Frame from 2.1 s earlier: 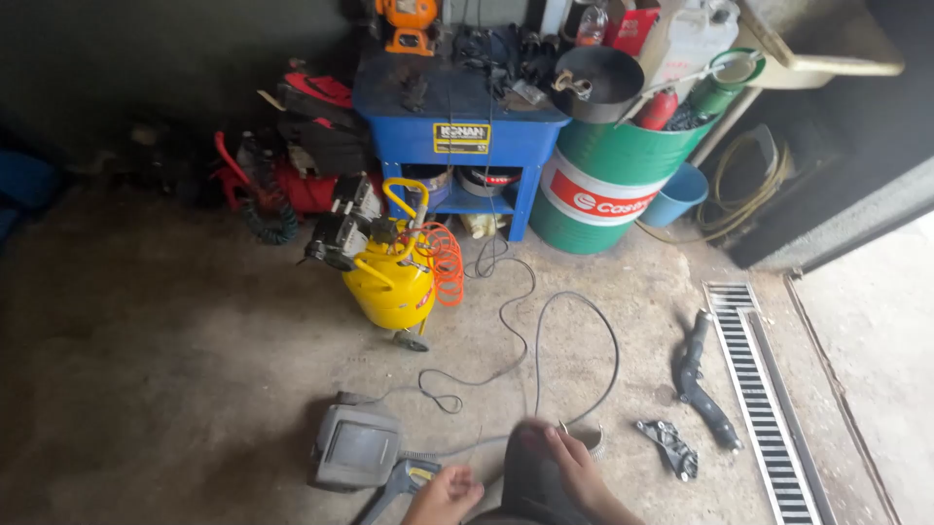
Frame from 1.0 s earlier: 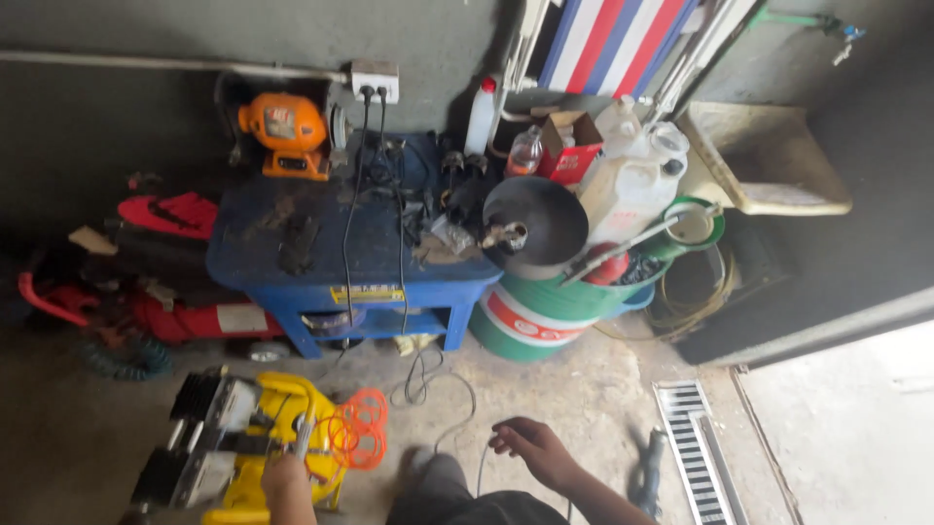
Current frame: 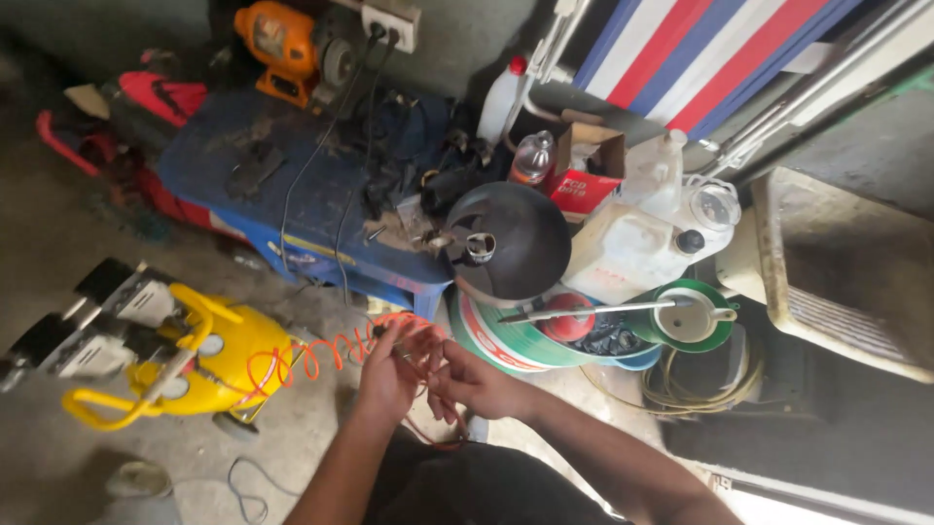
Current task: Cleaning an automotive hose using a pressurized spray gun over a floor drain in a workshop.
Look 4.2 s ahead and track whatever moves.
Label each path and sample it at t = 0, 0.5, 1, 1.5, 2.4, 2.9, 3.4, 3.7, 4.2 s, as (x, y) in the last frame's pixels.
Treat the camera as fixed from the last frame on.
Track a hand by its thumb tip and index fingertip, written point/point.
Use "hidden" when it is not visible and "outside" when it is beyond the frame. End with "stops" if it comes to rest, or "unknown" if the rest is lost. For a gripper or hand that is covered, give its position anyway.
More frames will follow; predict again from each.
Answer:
spray gun with red canister: (566, 314) (588, 308) (592, 306) (548, 323) outside outside outside outside outside
orange coiled air hose: (365, 344) (388, 353) (371, 347) (357, 335) (399, 413) (436, 432) (456, 422) (470, 458) (471, 512)
left hand: (396, 319)/(416, 326) (495, 353)/(490, 349) (457, 355)/(457, 360) (416, 351)/(414, 352) outside outside outside outside outside
right hand: (432, 387)/(425, 372) (539, 317)/(548, 307) (536, 317)/(538, 309) (500, 325)/(503, 312) outside outside outside outside outside

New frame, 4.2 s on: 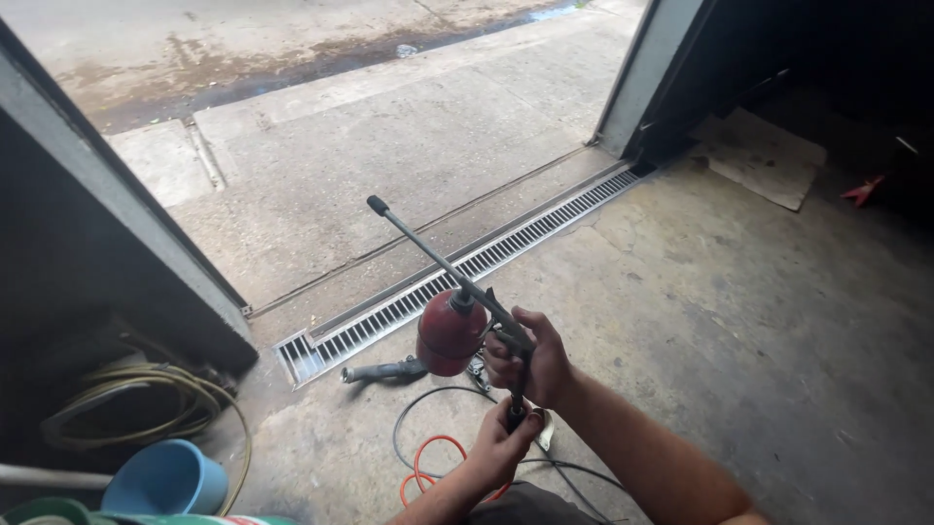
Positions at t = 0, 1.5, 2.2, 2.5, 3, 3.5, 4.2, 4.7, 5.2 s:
spray gun with red canister: (457, 318) (401, 262) (379, 266) (375, 282) (388, 266) (379, 261) (377, 227) (375, 287) (373, 261)
orange coiled air hose: (430, 467) (328, 384) (314, 384) (314, 389) (315, 380) (313, 375) (294, 347) (327, 373) (324, 377)
left hand: (537, 416)/(526, 423) (450, 362)/(428, 371) (426, 369)/(402, 376) (421, 383)/(404, 391) (428, 364)/(409, 373) (428, 364)/(425, 313) (368, 277)/(362, 196) (368, 316)/(372, 272) (368, 298)/(361, 241)
right hand: (515, 311)/(508, 353) (415, 272)/(406, 298) (392, 285)/(392, 308) (388, 302)/(389, 325) (390, 282)/(385, 302) (409, 291)/(399, 294) (429, 272)/(409, 287) (461, 316)/(420, 335) (436, 318)/(429, 359)

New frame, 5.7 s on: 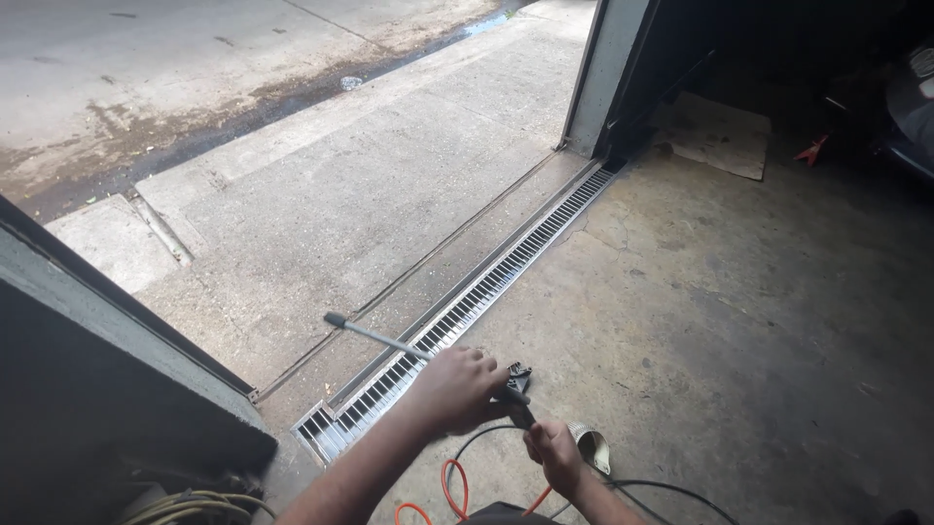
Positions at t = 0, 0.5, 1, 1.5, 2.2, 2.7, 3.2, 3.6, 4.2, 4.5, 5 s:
spray gun with red canister: (452, 373) (440, 394) (436, 394) (492, 333) (514, 337) (515, 331) (512, 326) (481, 350) (446, 409) (460, 405) (431, 390)
orange coiled air hose: (454, 491) (457, 491) (464, 480) (466, 473) (467, 469) (465, 472) (463, 473) (459, 481) hidden hidden hidden
left hand: (525, 410)/(498, 394) (537, 429)/(503, 411) (524, 443)/(495, 420) (519, 366)/(519, 329) (497, 343)/(504, 288) (519, 344)/(524, 304) (528, 345)/(535, 317) (563, 413)/(543, 398) (474, 451)/(489, 464) (537, 469)/(517, 468) (497, 441)/(476, 441)
right hand: (534, 426)/(544, 456) (525, 439)/(538, 466) (524, 463)/(527, 478) (580, 413)/(567, 450) (591, 405)/(577, 443) (591, 408)/(574, 447) (586, 408)/(571, 447) (564, 422)/(558, 461) (524, 472)/(523, 487) (523, 475)/(526, 480) (494, 476)/(502, 471)

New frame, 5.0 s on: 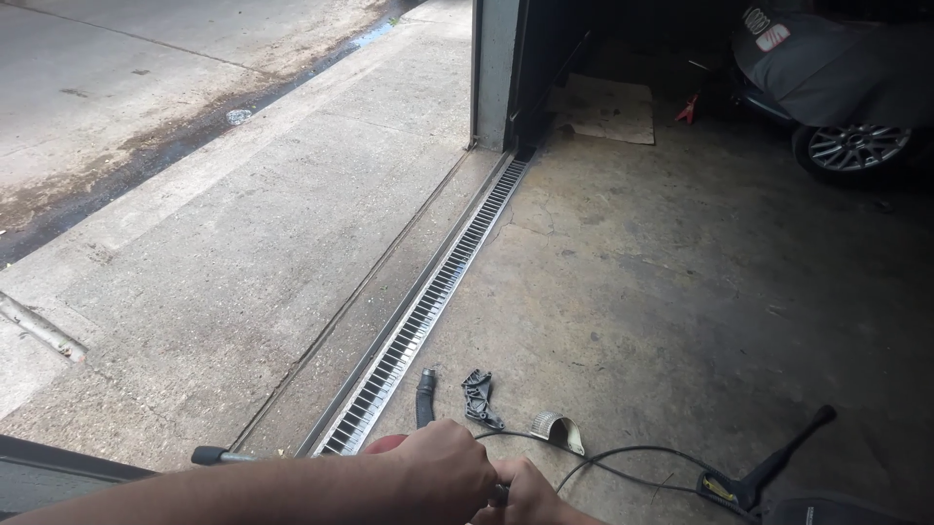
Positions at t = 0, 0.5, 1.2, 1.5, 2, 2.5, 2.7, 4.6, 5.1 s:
spray gun with red canister: (385, 449) (389, 469) (493, 487) (480, 482) (477, 477) (380, 348) (367, 373) (434, 520) (378, 472)
orange coiled air hose: hidden hidden hidden (462, 508) (442, 514) outside (397, 522) outside outside
black curved automotive hose: (425, 401) (425, 401) (425, 401) (425, 401) (425, 401) (425, 401) (425, 401) (406, 336) (352, 311)
left hand: (465, 487)/(445, 494) (481, 494)/(456, 500) (483, 486)/(446, 477) (479, 486)/(436, 482) (474, 487)/(444, 468) (444, 374)/(390, 361) (409, 378)/(403, 379) outside (395, 501)/(383, 496)
right hand: (472, 519)/(480, 511) (484, 495)/(488, 514) (487, 507)/(474, 501) (482, 507)/(521, 500) (467, 500)/(510, 500) (438, 430)/(453, 447) (431, 463)/(429, 469) (406, 359)/(405, 363) (366, 322)/(372, 332)

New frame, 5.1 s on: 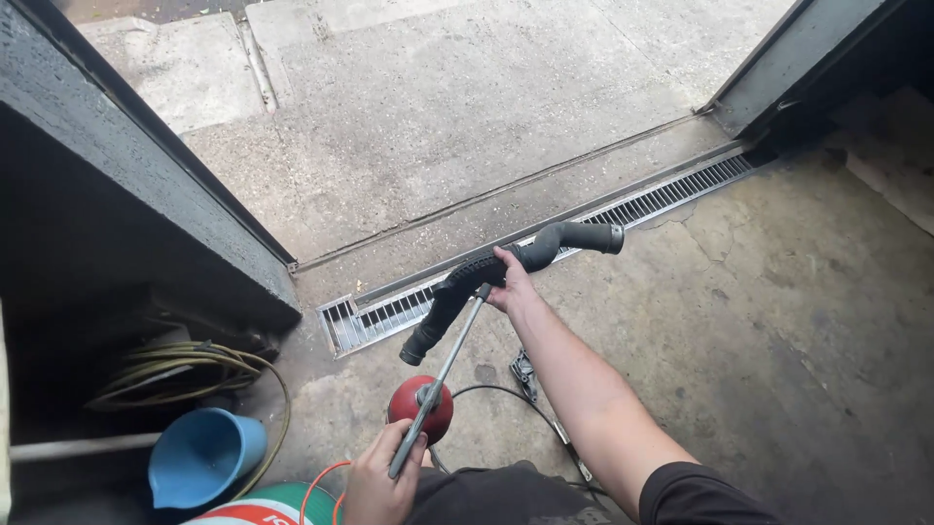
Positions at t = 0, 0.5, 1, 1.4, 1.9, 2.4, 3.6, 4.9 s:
spray gun with red canister: (423, 405) (380, 323) (412, 252) (433, 219) (427, 229) (432, 222) (438, 249) (350, 250)
orange coiled air hose: (321, 489) (278, 401) (331, 330) (364, 304) (370, 313) (384, 314) (367, 309) (274, 320)
black curved automotive hose: (496, 268) (453, 212) (466, 130) (477, 93) (485, 85) (486, 89) (487, 161) (463, 164)
left hand: (421, 442)/(415, 428) (376, 350)/(377, 345) (410, 273)/(407, 273) (434, 239)/(430, 242) (433, 247)/(428, 252) (437, 237)/(431, 242) (438, 267)/(434, 268) (345, 264)/(344, 273)
right hand: (493, 249)/(491, 260) (474, 200)/(472, 225) (483, 122)/(478, 149) (495, 86)/(490, 118) (511, 77)/(502, 117) (514, 80)/(505, 124) (514, 168)/(494, 188) (510, 185)/(486, 197)

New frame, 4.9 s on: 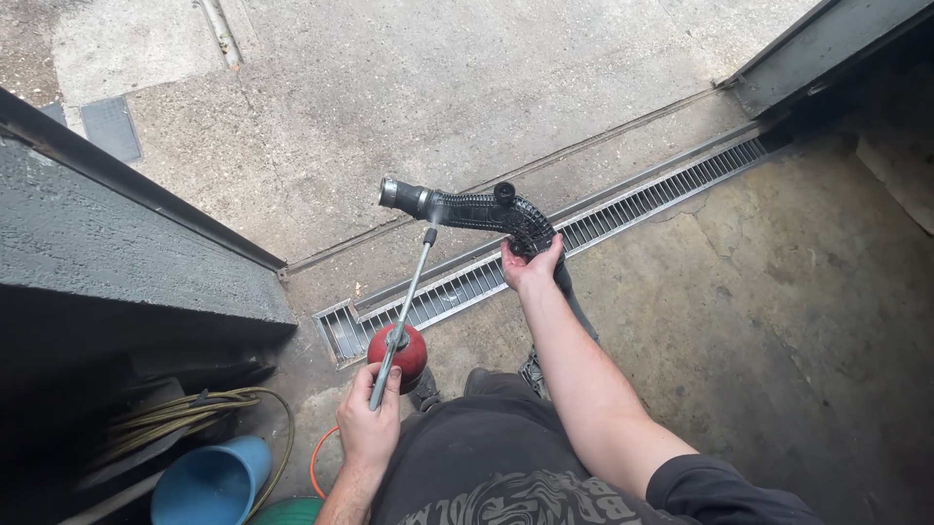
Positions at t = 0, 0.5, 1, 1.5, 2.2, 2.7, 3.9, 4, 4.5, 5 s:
spray gun with red canister: (397, 350) (421, 341) (466, 344) (483, 359) (459, 360) (382, 319) (373, 280) (377, 272) (400, 282) (394, 280)
orange coiled air hose: (320, 458) (356, 454) (386, 453) (386, 445) (367, 447) (313, 377) (352, 347) (356, 342) (368, 331) hidden
black curved automotive hose: (515, 217) (553, 225) (578, 222) (551, 235) (513, 220) (421, 213) (385, 227) stops
left hand: (395, 374)/(390, 377) (419, 362)/(413, 368) (466, 363)/(458, 366) (481, 384)/(472, 382) (456, 386)/(449, 382) (381, 346)/(376, 342) (374, 287)/(370, 289) (379, 278)/(377, 280) (402, 290)/(401, 291) (398, 284)/(396, 289)
right hand: (561, 233)/(528, 238) (594, 251)/(553, 252) (613, 250)/(567, 258) (583, 245)/(546, 264) (552, 225)/(520, 250) (457, 210)/(438, 229) (417, 250)/(420, 250) (416, 264)/(420, 264) (404, 280)/(411, 275) (403, 282)/(406, 279)

